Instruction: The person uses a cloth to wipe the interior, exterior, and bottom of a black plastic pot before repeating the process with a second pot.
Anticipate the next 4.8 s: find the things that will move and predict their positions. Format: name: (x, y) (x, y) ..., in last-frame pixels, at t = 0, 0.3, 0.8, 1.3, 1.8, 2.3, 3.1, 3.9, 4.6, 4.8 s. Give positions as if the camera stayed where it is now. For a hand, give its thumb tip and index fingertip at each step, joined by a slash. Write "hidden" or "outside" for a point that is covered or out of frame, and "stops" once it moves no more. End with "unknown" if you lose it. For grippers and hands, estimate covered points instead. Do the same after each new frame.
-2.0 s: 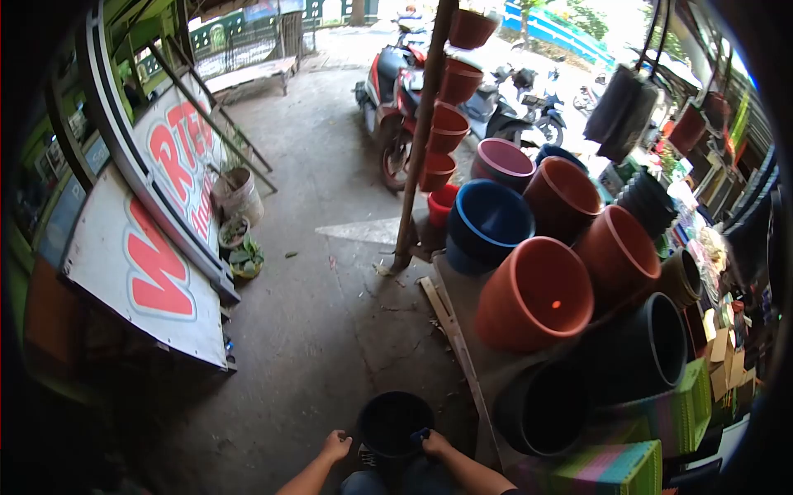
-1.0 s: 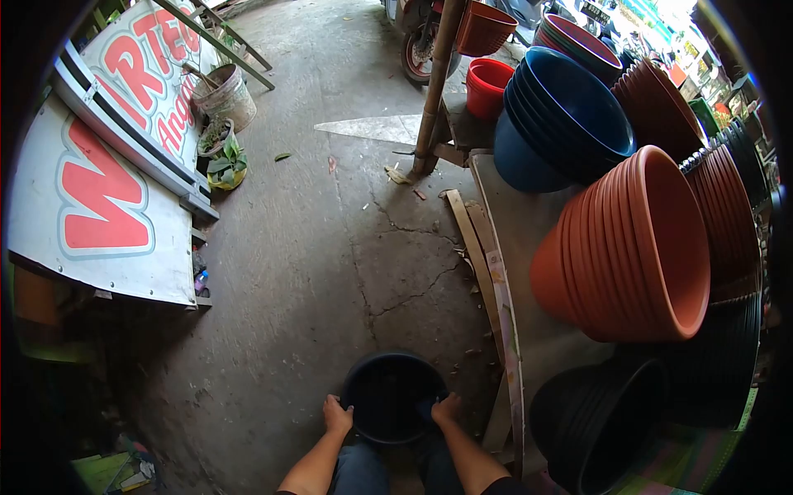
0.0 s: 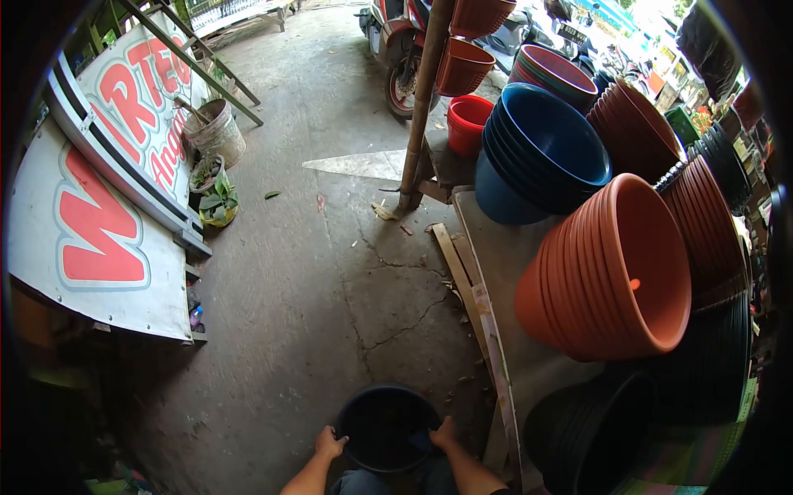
black plastic pot: (388, 428) (388, 429) (389, 446) outside outside hidden outside outside outside outside
blue cloth: (423, 438) (422, 443) (432, 457) outside hidden hidden hidden outside outside hidden
left hand: (349, 439)/(334, 434) (348, 439)/(334, 433) (336, 457)/(323, 438) outside/(260, 493) unknown
right hand: (426, 429)/(445, 419) (426, 434)/(443, 422) (443, 446)/(455, 432) outside outside/(345, 484) outside unknown

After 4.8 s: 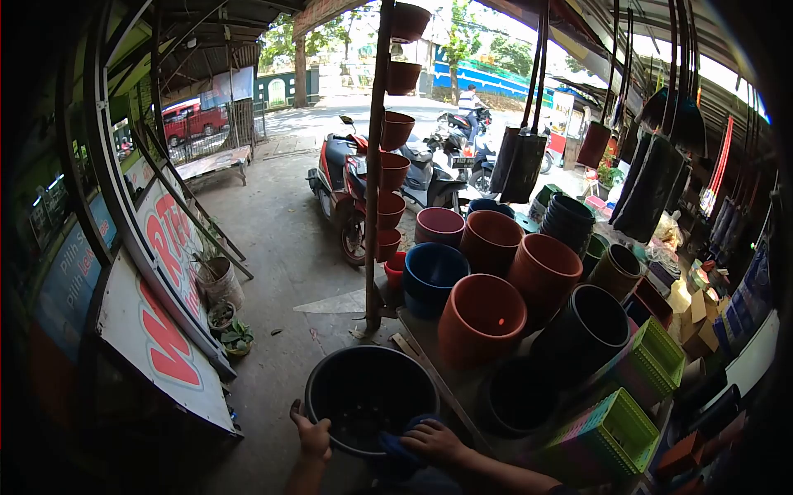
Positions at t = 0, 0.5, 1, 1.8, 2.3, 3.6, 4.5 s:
black plastic pot: (372, 401) (388, 415) (408, 419) (395, 401) (385, 394) (395, 429) (371, 415)
blue cloth: (401, 443) (410, 385) (395, 399) (377, 391) hidden (409, 388) (443, 393)
left hand: (326, 421)/(311, 402) (379, 440)/(379, 430) (381, 427)/(381, 421) (341, 383)/(366, 389) (314, 402)/(342, 398) (356, 428)/(364, 424) (344, 444)/(340, 425)
right hand: (414, 451)/(400, 439) (426, 412)/(409, 395) (396, 435)/(377, 405) (376, 435)/(356, 402) (452, 391)/(443, 384) (412, 413)/(398, 390) (411, 406)/(426, 374)

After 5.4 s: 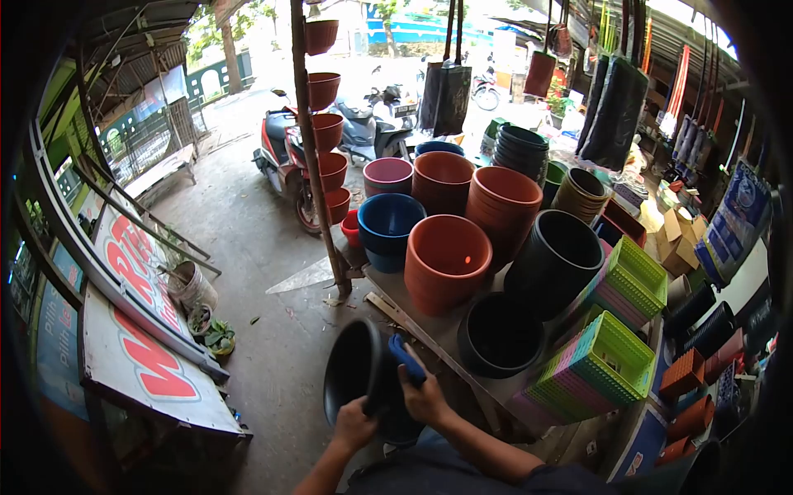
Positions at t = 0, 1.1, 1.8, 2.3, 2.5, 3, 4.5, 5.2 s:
black plastic pot: (369, 381) (531, 288) (589, 220) (566, 245) stops
blue cloth: (406, 359) (605, 300) (638, 235) (606, 258) (602, 260) (600, 262) (428, 415) (426, 413)
left hand: (385, 410)/(378, 402) (501, 331)/(506, 326) (580, 227)/(589, 221) (552, 259)/(558, 251) (553, 259)/(559, 250) (553, 261)/(558, 252) (368, 436)/(362, 434) (376, 433)/(366, 432)
right hand: (400, 372)/(408, 354) (593, 307)/(610, 284) (631, 239)/(642, 229) (593, 271)/(597, 250) (590, 277)/(588, 259) (589, 281)/(584, 265) (426, 413)/(432, 415) (424, 401)/(431, 398)

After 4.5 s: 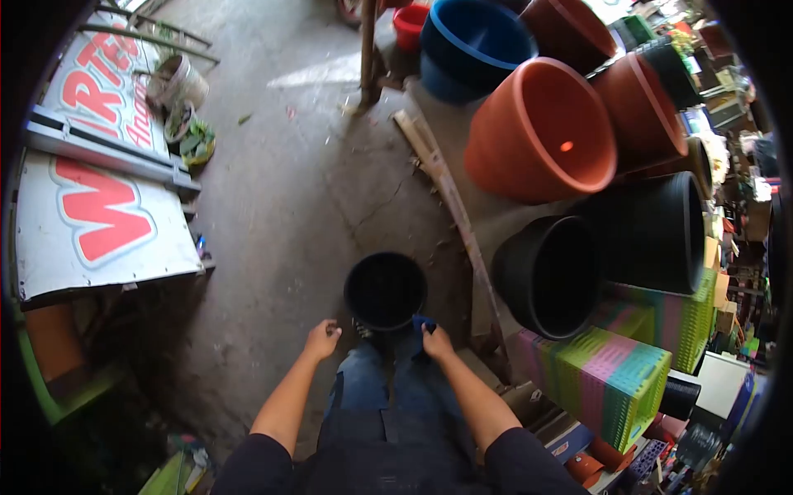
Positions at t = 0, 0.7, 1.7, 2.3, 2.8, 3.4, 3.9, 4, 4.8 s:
black plastic pot: (385, 291) (383, 289) (381, 297) (377, 290) (384, 295) (367, 284) (344, 316) (341, 326) (535, 378)
blue cloth: (423, 325) (417, 300) (414, 314) (408, 313) (411, 320) (422, 311) (389, 342) (409, 351) hidden
left hand: (340, 331)/(333, 322) (351, 307)/(340, 300) (344, 307)/(335, 300) (342, 294)/(333, 290) (349, 297)/(340, 296) (330, 304)/(322, 270) (280, 371)/(249, 320) (275, 383)/(246, 343) (418, 446)/(413, 397)
right hand: (421, 325)/(427, 325) (421, 285)/(430, 282) (415, 296)/(427, 296) (410, 297)/(421, 296) (415, 304)/(426, 303) (427, 299)/(426, 300) (419, 373)/(408, 330) (428, 392)/(415, 341) (406, 319)/(407, 275)

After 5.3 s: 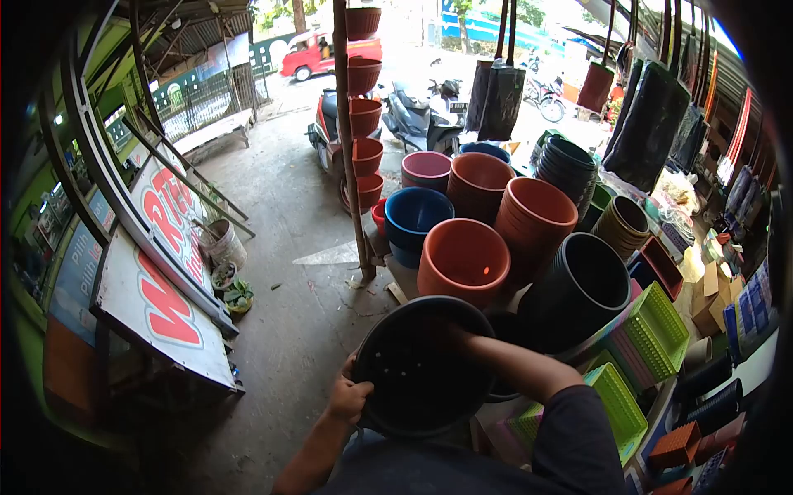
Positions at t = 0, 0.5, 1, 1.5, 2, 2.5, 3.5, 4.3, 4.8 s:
black plastic pot: (425, 366) (452, 368) (460, 346) (454, 369) (417, 360) (448, 379) (395, 374) (423, 366) (431, 373)
blue cloth: hidden hidden (417, 377) (443, 334) (420, 411) (424, 336) (451, 390) (407, 387) (469, 309)
left hand: (371, 388)/(367, 353) (407, 388)/(402, 361) (409, 361)/(409, 352) (403, 378)/(403, 354) (377, 365)/(373, 356) (391, 382)/(392, 361) (392, 432)/(401, 413) (397, 386)/(396, 376) (359, 396)/(377, 374)
right hand: (434, 346)/(428, 330) (416, 338)/(401, 340) (411, 371)/(405, 370) (463, 350)/(454, 337) (416, 431)/(411, 406) (419, 361)/(418, 325) (442, 389)/(456, 378) (403, 424)/(387, 397) (471, 320)/(460, 325)

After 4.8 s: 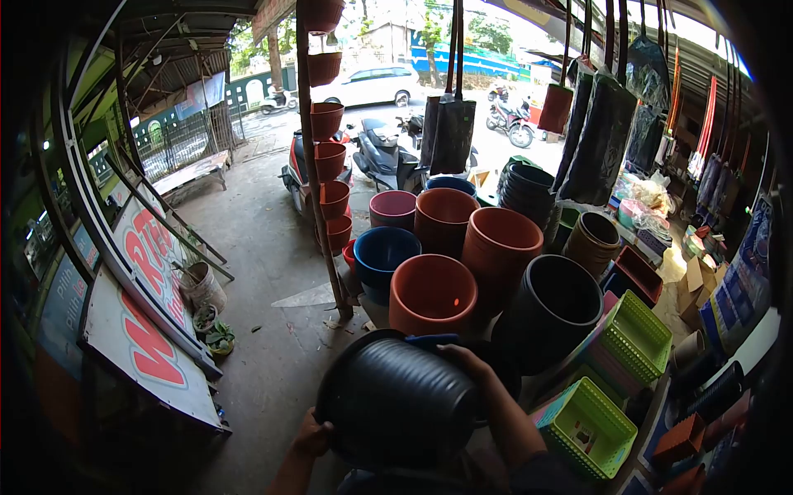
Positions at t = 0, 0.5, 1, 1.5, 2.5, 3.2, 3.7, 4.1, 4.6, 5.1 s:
black plastic pot: (396, 402) (381, 365) (389, 390) (377, 410) (348, 416) (309, 395) (387, 383) (477, 363) (485, 375) (481, 376)
blue cloth: (432, 340) (446, 386) (362, 384) (433, 363) (412, 363) (352, 410) (377, 399) (469, 403) (485, 404) (478, 409)
left hand: (327, 425)/(346, 406) (325, 384)/(354, 372) (344, 403)/(362, 396) (321, 423)/(334, 415) (308, 428)/(317, 419) (286, 406)/(292, 397) (365, 442)/(366, 432) (433, 422)/(437, 415) (455, 414)/(456, 412) (453, 415)/(456, 413)
right hand: (435, 351)/(426, 356) (440, 388)/(433, 381) (369, 418)/(349, 385) (441, 369)/(424, 375) (413, 359)/(409, 362) (370, 404)/(357, 407) (362, 430)/(365, 398) (444, 426)/(460, 398) (469, 423)/(478, 400) (469, 422)/(475, 405)

